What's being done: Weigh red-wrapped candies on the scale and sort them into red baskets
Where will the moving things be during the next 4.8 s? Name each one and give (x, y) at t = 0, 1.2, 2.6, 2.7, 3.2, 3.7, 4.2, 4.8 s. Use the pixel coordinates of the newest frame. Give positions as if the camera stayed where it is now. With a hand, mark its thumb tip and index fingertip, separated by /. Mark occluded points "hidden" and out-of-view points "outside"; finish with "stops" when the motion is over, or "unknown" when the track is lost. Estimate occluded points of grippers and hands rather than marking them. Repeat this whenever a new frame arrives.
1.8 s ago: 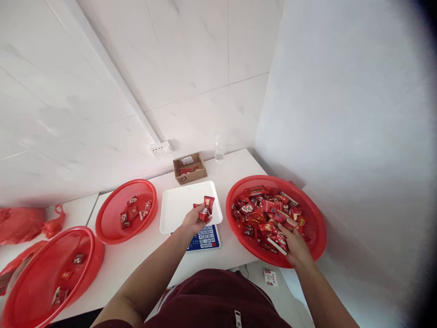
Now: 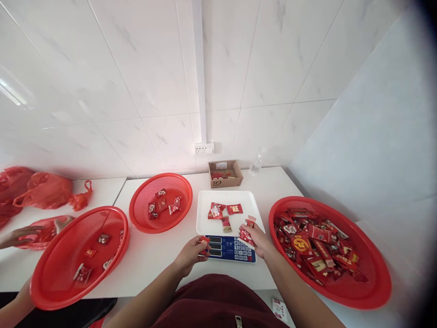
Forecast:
long red candy bar: (247, 237) (240, 225) (236, 224) stops
small red and gold candy: (204, 243) (203, 241) (189, 252) (188, 255) (197, 261) (281, 254) (240, 245) hidden
left hand: (210, 241)/(208, 244) (208, 242)/(207, 242) (192, 260)/(194, 250) (192, 262)/(194, 249) (201, 269)/(206, 257) (183, 229)/(185, 218) (216, 251)/(221, 245) (212, 256)/(216, 250)
right hand: (239, 225)/(242, 221) (241, 209)/(241, 206) (213, 233)/(214, 222) (199, 245)/(199, 239) (198, 255)/(203, 265) (283, 251)/(283, 254) (244, 239)/(247, 248) (296, 241)/(294, 239)

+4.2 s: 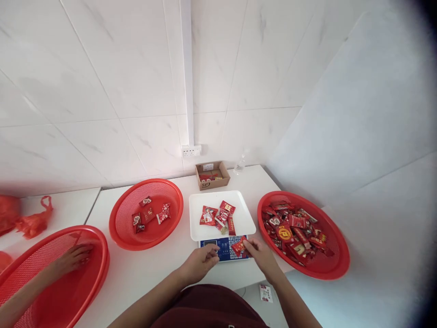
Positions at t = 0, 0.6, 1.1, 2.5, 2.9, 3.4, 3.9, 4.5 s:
red plastic basket: (146, 214) (146, 214) (146, 214) (146, 214) (146, 214) (135, 254) (27, 319) (13, 327)
red plastic basket: (48, 281) (48, 281) (48, 281) (48, 281) (31, 308) (57, 234) (110, 208) (130, 213)
left hand: (217, 258)/(219, 250) (213, 264)/(215, 256) (218, 274)/(217, 264) (174, 260)/(169, 244) (118, 234)/(90, 243) (106, 238)/(101, 227) (84, 252)/(104, 242) (149, 238)/(157, 224)
right hand: (242, 240)/(245, 248) (284, 233)/(282, 231) (237, 234)/(233, 227) (233, 226)/(233, 215) (243, 241)/(245, 230) (237, 239)/(237, 230) (228, 234)/(227, 225) (214, 220)/(208, 217)

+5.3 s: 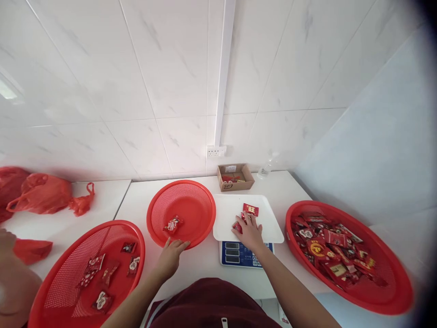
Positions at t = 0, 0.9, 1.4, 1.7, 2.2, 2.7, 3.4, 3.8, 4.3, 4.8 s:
red plastic basket: (181, 214) (181, 217) (180, 217) (180, 216) (174, 205) (178, 204) stops
red candy packet with yellow label: (251, 210) (251, 210) (248, 214) (212, 208) (179, 220) stops
long red candy bar: (238, 227) (205, 215) (193, 216) stops
red and white candy packet: hidden hidden hidden hidden hidden hidden hidden hidden (270, 231) (234, 229)
dark red candy packet: hidden hidden hidden hidden hidden hidden hidden (343, 252) (285, 222) (254, 221)
left hand: (174, 253)/(190, 243) (173, 255)/(188, 247) (174, 255)/(189, 246) (179, 252)/(190, 243) (182, 233)/(186, 225) (214, 239)/(213, 225) (236, 257)/(235, 246) (245, 251)/(246, 242) (276, 233)/(268, 228) (235, 228)/(230, 227)
right hand: (235, 228)/(236, 217) (216, 202)/(217, 193) (252, 218)/(246, 213) (213, 214)/(211, 204) (289, 231)/(284, 223) (296, 247)/(299, 235) (305, 248)/(302, 247) (337, 251)/(337, 254) (279, 230)/(278, 229) (256, 226)/(255, 219)

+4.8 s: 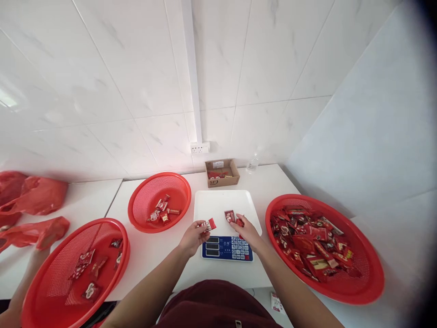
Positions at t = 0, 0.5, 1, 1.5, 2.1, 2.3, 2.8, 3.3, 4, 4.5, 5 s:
red and white candy packet: (208, 225) (214, 219) (213, 213) stops
small red candy: hidden (241, 225) (239, 233) (224, 207) stops
left hand: (208, 224)/(205, 223) (210, 220)/(206, 214) (211, 239)/(209, 238) (208, 246)/(207, 244) (210, 248)/(209, 246) (214, 247)/(214, 248) (222, 249)/(222, 251) (228, 263)/(224, 269) (217, 232)/(212, 219) (236, 228)/(232, 207) (236, 232)/(236, 216)
right hand: (231, 221)/(233, 214) (233, 225)/(235, 219) (230, 222)/(230, 214) (228, 221)/(228, 220) (237, 215)/(236, 215) (232, 223)/(228, 226) (221, 250)/(224, 260) (225, 265)/(227, 278) (242, 269)/(239, 270) (248, 279)/(244, 276) (285, 257)/(279, 253)

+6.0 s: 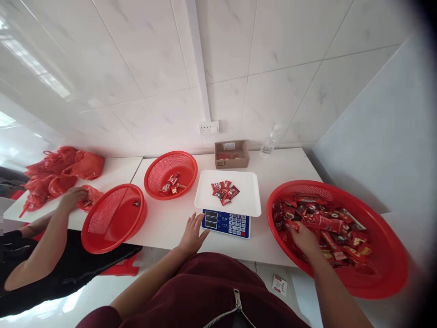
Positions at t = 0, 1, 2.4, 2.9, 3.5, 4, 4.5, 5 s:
dark red packet with white emblem: (294, 226) (197, 226) (204, 197) (200, 196) (172, 209) stops
small orange-red candy: hidden (196, 224) (178, 222) (171, 219) hidden hidden hidden hidden
left hand: (206, 230)/(205, 215) (194, 226)/(201, 224) (181, 226)/(181, 224) (173, 220)/(179, 213) (164, 201)/(169, 209) (166, 206)/(170, 214) (163, 203)/(168, 211) (164, 203)/(169, 212)
right hand: (287, 224)/(287, 224) (192, 230)/(194, 227) (204, 204)/(204, 202) (199, 199)/(203, 189) (171, 215)/(179, 202) (170, 210)/(175, 215) (172, 215)/(176, 207) (176, 216)/(176, 208)

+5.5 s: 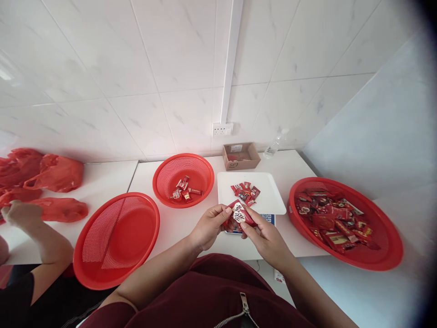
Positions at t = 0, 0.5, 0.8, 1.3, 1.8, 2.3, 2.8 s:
dark red packet with white emblem: (239, 214) (236, 213) (235, 214) (234, 216) (234, 215) (232, 216) (228, 217)
left hand: (232, 208)/(232, 218) (232, 207)/(234, 216) (239, 214)/(235, 218) (245, 227)/(240, 220) (245, 226)/(239, 223) (235, 215)/(233, 221) (227, 207)/(229, 219)
right hand: (242, 222)/(236, 205) (245, 219)/(236, 206) (244, 221)/(235, 209) (245, 224)/(234, 210) (245, 222)/(234, 210) (242, 220)/(234, 218) (236, 217)/(229, 220)

